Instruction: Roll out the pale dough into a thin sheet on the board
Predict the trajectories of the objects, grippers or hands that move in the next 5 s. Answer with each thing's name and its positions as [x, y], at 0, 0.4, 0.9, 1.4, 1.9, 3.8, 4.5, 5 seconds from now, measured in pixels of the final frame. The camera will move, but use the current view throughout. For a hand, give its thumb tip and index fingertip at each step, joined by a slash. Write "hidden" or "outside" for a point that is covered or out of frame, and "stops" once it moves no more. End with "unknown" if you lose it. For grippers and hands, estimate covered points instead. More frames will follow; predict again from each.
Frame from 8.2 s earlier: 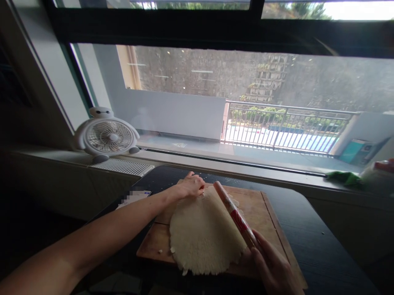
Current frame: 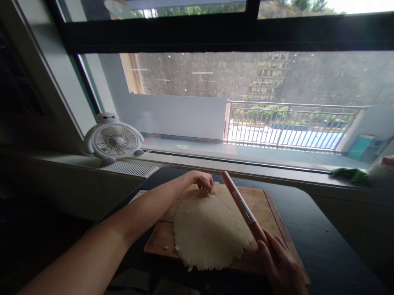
wooden rolling pin with red label: [245, 211] [246, 212] [247, 210] [253, 207] [249, 207] [216, 215] [189, 204] [188, 208]
pale dough sheet: [211, 228] [211, 227] [211, 227] [206, 215] [208, 231] [212, 229] stops
left hand: [211, 194]/[211, 193] [215, 195]/[211, 195] [217, 199]/[217, 198] [207, 183]/[208, 184] [197, 198]/[198, 199] [208, 180]/[207, 184] [171, 211]/[177, 199] unknown
right hand: [264, 244]/[260, 228] [265, 244]/[261, 229] [266, 244]/[262, 228] [269, 247]/[269, 229] [267, 246]/[265, 228] [232, 241]/[226, 225] [214, 191]/[218, 199] [187, 180]/[189, 176]

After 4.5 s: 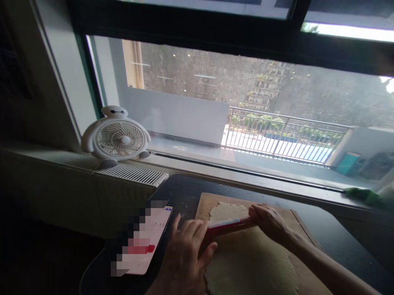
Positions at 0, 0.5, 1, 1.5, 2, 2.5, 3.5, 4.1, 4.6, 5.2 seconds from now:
wooden rolling pin with red label: [225, 227] [214, 229] [209, 230] [209, 229] [215, 230] [218, 233] [210, 230] stops
right hand: [250, 210]/[254, 220] [211, 193]/[210, 187] [200, 189]/[203, 184] [200, 189]/[203, 182] [208, 192]/[210, 186] [219, 197]/[219, 191] [195, 193]/[194, 184] [162, 210]/[150, 203] [173, 207]/[160, 203] [167, 212]/[150, 204]

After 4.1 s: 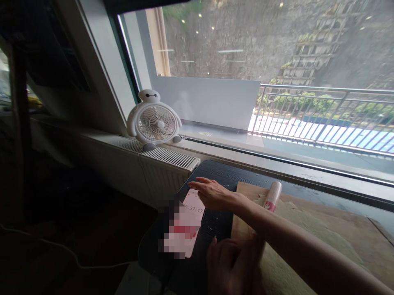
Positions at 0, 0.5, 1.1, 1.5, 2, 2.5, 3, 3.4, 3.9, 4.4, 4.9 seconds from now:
wooden rolling pin with red label: [260, 229] [262, 231] [262, 228] [261, 228] [262, 230] [262, 232] [261, 230] [257, 223] [260, 226] [273, 232] [274, 239]
left hand: [253, 262]/[257, 238] [255, 266]/[255, 241] [254, 265]/[256, 241] [256, 266]/[256, 239] [255, 268]/[254, 243] [254, 269]/[255, 243] [255, 267]/[253, 242] [252, 264]/[248, 238] [253, 266]/[252, 244] [258, 269]/[257, 248] [258, 272]/[260, 248]
right hand: [201, 194]/[188, 186] [211, 193]/[198, 187] [206, 197]/[188, 187] [212, 190]/[196, 183] [223, 193]/[208, 183] [252, 183]/[244, 177] [252, 182]/[249, 174] [237, 176]/[239, 169] [244, 178]/[246, 172] [269, 187]/[266, 182] [279, 196]/[274, 195]

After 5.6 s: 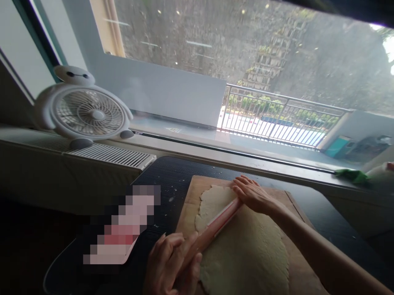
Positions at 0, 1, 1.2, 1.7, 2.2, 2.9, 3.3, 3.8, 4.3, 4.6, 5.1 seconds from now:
wooden rolling pin with red label: [217, 225] [236, 193] [236, 192] [236, 190] [235, 186] [236, 186] [232, 185] [231, 187] [249, 211] [279, 232] [279, 225]
left hand: [197, 260]/[197, 237] [230, 178]/[228, 174] [230, 180]/[228, 176] [236, 175]/[234, 175] [239, 170]/[235, 172] [239, 169]/[234, 171] [231, 172]/[226, 176] [233, 176]/[227, 176] [254, 215]/[252, 199] [278, 210]/[271, 201] [280, 207]/[273, 196]
right hand: [235, 186]/[231, 183] [260, 202]/[257, 194] [257, 202]/[255, 193] [256, 195]/[252, 192] [253, 188]/[252, 187] [250, 192]/[248, 193] [250, 176]/[249, 175] [251, 180]/[248, 184] [275, 230]/[269, 225] [321, 266]/[315, 263] [302, 244]/[296, 222]

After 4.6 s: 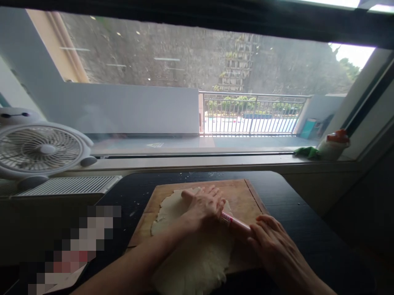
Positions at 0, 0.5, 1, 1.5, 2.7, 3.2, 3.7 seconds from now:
wooden rolling pin with red label: [225, 218] [228, 212] [228, 206] [231, 201] [221, 222] [219, 211] [213, 228]
left hand: [225, 199]/[224, 192] [229, 196]/[228, 187] [231, 185]/[229, 178] [239, 175]/[234, 169] [216, 217]/[216, 202] [220, 201]/[217, 199] [212, 215]/[209, 214]
right hand: [254, 236]/[250, 235] [241, 222]/[241, 205] [243, 222]/[239, 206] [248, 214]/[245, 204] [243, 252]/[241, 225] [233, 206]/[235, 208] [227, 221]/[229, 215]

